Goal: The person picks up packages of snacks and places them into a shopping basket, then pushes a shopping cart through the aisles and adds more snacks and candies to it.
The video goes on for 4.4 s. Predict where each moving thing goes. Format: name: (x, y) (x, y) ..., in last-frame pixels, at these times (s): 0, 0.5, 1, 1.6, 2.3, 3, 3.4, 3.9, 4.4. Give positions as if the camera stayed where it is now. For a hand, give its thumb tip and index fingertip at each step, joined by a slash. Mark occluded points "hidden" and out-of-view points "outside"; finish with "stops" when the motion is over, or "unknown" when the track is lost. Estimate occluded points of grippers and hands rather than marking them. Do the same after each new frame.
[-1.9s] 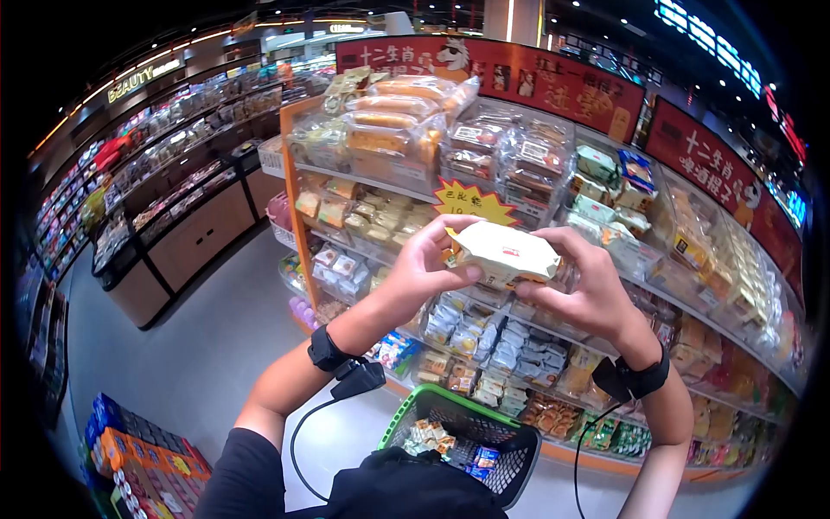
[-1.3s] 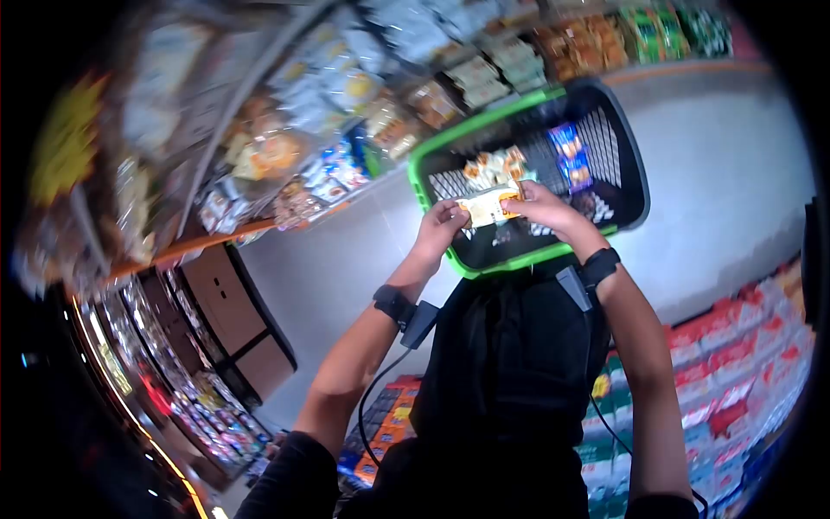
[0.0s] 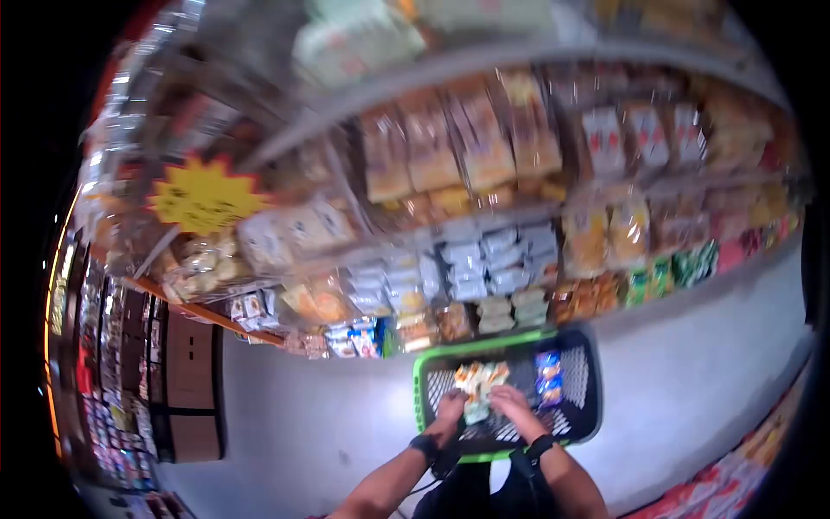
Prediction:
pale green snack package: hidden hidden outside hidden (459, 417) (480, 410) hidden hidden hidden
left hand: (466, 394)/(466, 392) outside outside unknown

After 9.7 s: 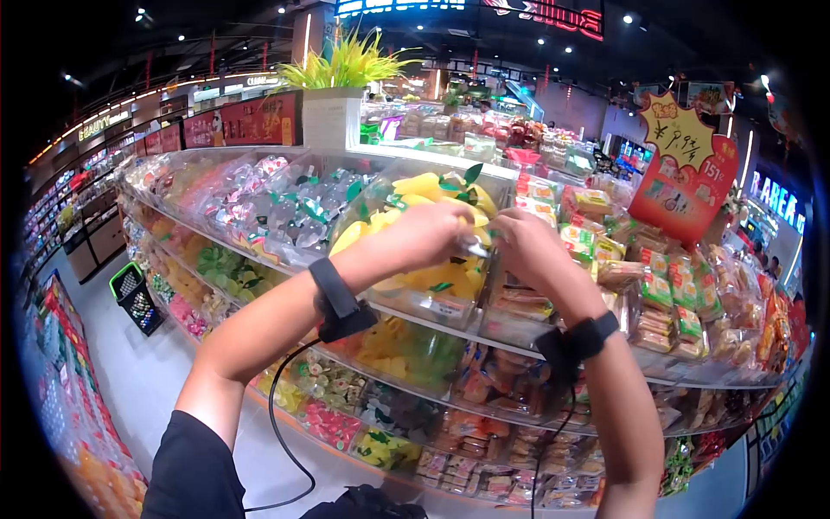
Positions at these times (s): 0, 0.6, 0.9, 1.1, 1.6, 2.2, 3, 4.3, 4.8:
small white packet: (477, 243) (467, 259) (467, 259) (467, 259) hidden hidden hidden hidden hidden
left hand: (465, 250)/(474, 242) (664, 350)/(670, 336) (716, 437)/(720, 431) (723, 458)/(726, 451) unknown
right hand: (503, 238)/(500, 229) (642, 386)/(645, 371) (696, 464)/(702, 454) (710, 478)/(717, 465) unknown

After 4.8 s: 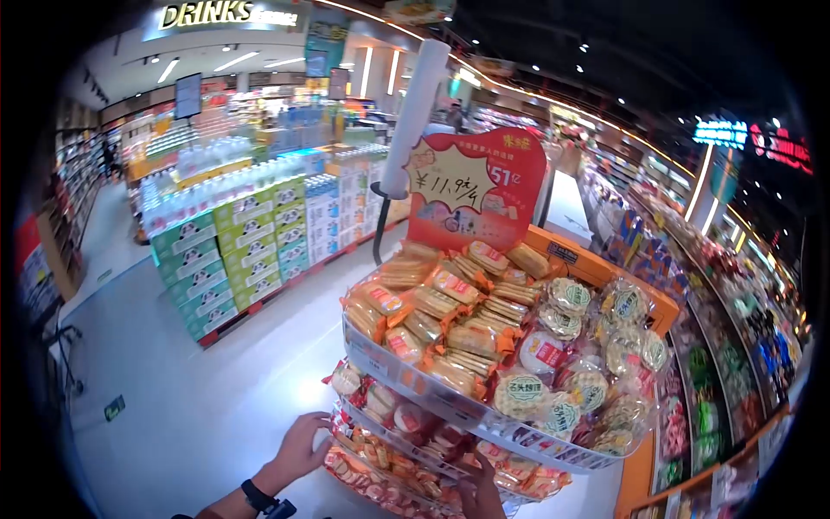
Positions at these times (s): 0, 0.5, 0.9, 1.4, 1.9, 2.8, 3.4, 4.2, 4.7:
left hand: (332, 442)/(330, 428) outside (604, 499)/(601, 501) unknown
right hand: (462, 479)/(478, 450) outside/(602, 509) (714, 466)/(706, 467) unknown

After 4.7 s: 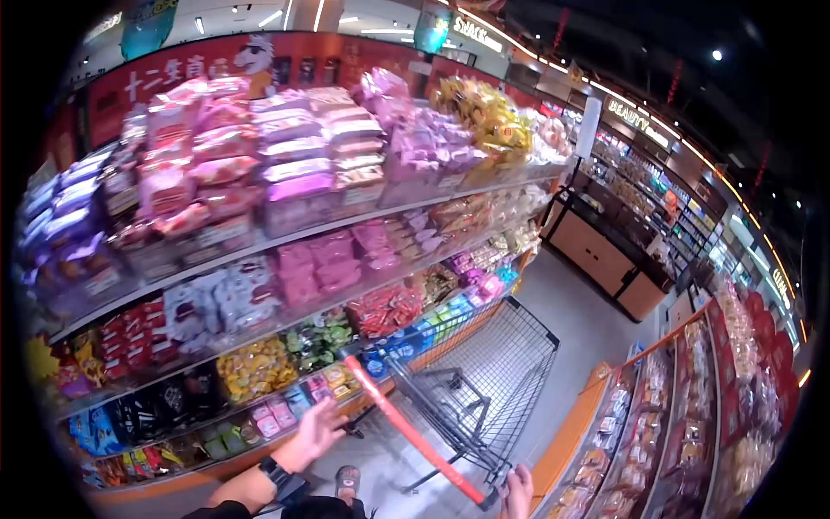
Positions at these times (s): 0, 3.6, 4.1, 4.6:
wire shopping cart with red handle: (469, 389) hidden (360, 463) (316, 498)

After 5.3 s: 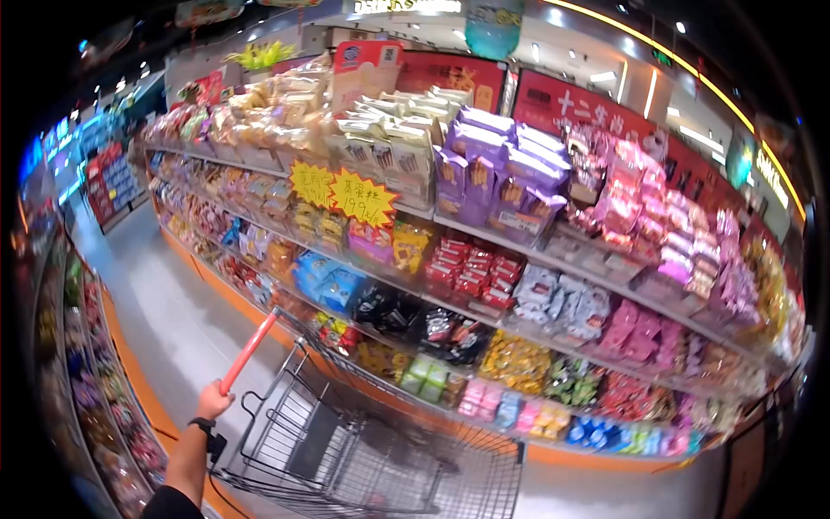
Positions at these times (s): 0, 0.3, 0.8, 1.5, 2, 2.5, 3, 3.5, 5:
wire shopping cart with red handle: (376, 448) (351, 448) (310, 427) (269, 392) (266, 383) (254, 367) (244, 372) hidden outside
left hand: (232, 395)/(224, 389) (209, 385)/(206, 387) (196, 353)/(195, 356) (188, 323)/(186, 327) (187, 312)/(185, 316) (186, 295)/(185, 299) (183, 307)/(184, 309) unknown
right hand: outside outside outside (359, 496)/(379, 502) (335, 487)/(355, 496) (301, 467)/(319, 479) (316, 478)/(334, 484) unknown

